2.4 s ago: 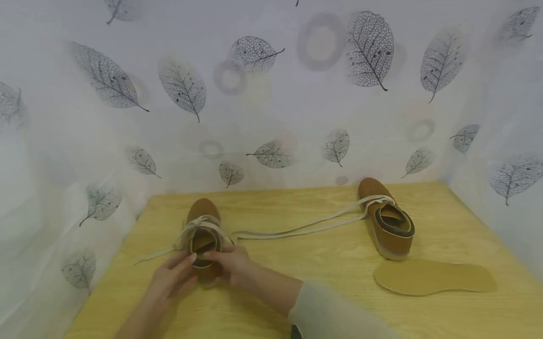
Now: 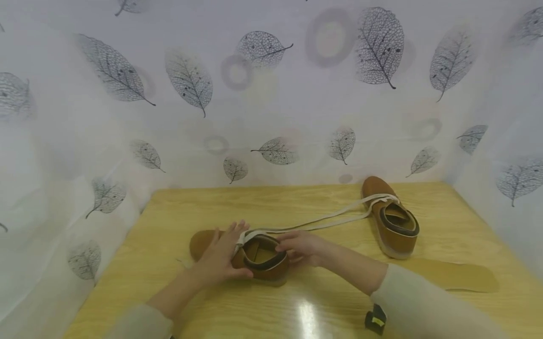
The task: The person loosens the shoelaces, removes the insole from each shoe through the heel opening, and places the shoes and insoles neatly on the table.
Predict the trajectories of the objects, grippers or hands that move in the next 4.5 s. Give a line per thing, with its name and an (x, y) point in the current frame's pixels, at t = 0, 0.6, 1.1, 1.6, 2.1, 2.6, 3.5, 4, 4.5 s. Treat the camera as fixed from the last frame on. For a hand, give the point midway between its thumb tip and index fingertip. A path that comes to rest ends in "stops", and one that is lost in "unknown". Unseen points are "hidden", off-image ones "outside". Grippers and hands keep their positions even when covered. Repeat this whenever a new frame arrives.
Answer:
brown leather shoe: (241, 255) (257, 254) (271, 251) (286, 247) (296, 246) stops
cream shoelace: (243, 237) (264, 236) (279, 233) (295, 230) (303, 228) (299, 234) (287, 238) (282, 237) (282, 239)
left hand: (250, 249) (272, 246) (288, 243) unknown
right hand: (275, 246) (296, 240) (310, 240) (326, 237) (337, 236) (341, 235) stops

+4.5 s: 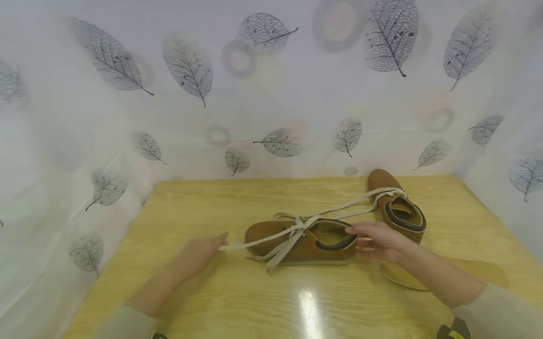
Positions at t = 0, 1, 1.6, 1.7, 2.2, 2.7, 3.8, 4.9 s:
cream shoelace: (284, 234) (283, 231) (285, 230) (284, 230) (279, 229) (271, 230) (264, 234) (263, 238)
left hand: (223, 244) (206, 204) (201, 206) (200, 206) (173, 210) (138, 215) (95, 228) (106, 226)

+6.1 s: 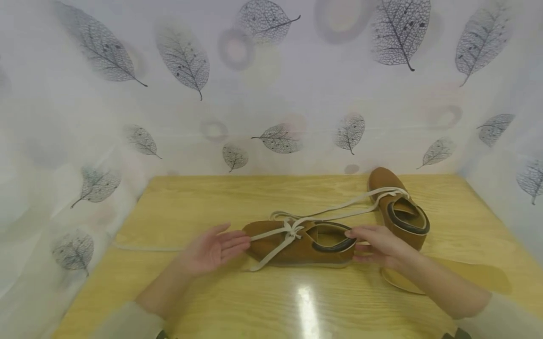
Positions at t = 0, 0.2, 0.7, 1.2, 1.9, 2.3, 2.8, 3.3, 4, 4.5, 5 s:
cream shoelace: (267, 234) (267, 234) (283, 234) (281, 233) (275, 232) (272, 230) (258, 227) (244, 226) (228, 230) (214, 232) (212, 231)
left hand: (237, 230) (260, 233) (280, 244) (286, 252) (268, 211) (257, 209) (214, 200) (167, 200) (99, 211) (64, 219) (72, 213)

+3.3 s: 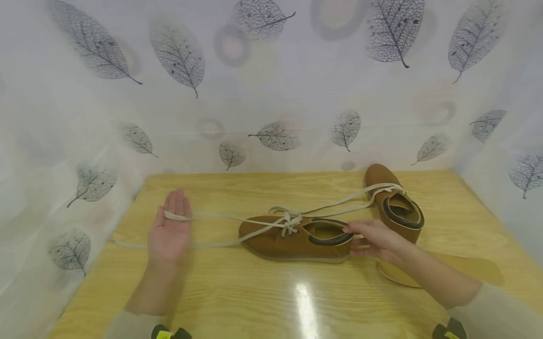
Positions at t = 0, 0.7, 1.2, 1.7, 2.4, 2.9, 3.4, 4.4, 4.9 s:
cream shoelace: (241, 223) (225, 228) (212, 231) (209, 229) (224, 245) (236, 243) (277, 232) (260, 235) (259, 215)
left hand: (163, 199) (94, 210) (59, 219) (67, 213) (156, 225) (222, 232) (274, 224) (270, 229) (247, 208)

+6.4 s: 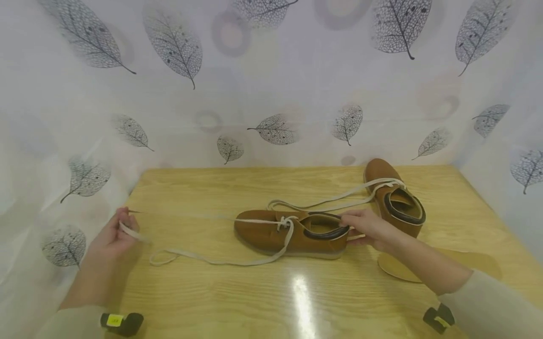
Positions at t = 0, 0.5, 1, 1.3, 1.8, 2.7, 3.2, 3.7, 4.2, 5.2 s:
cream shoelace: (225, 219) (229, 229) (234, 239) (234, 239) (234, 239) (234, 239) (281, 240) (282, 239) (281, 234) (270, 233)

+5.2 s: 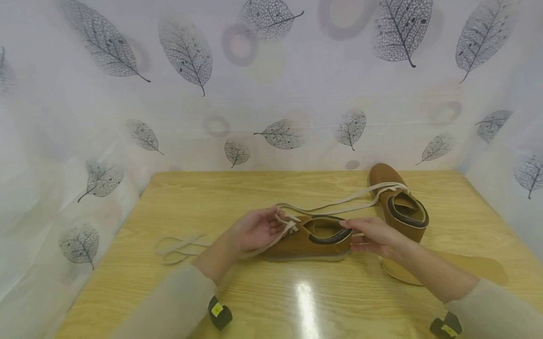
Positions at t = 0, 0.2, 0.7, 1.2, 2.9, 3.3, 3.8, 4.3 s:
cream shoelace: (276, 233) (276, 227) (270, 219) (267, 215) hidden (220, 236) (220, 238) hidden
left hand: (277, 209) (272, 203) (258, 196) (251, 192) unknown

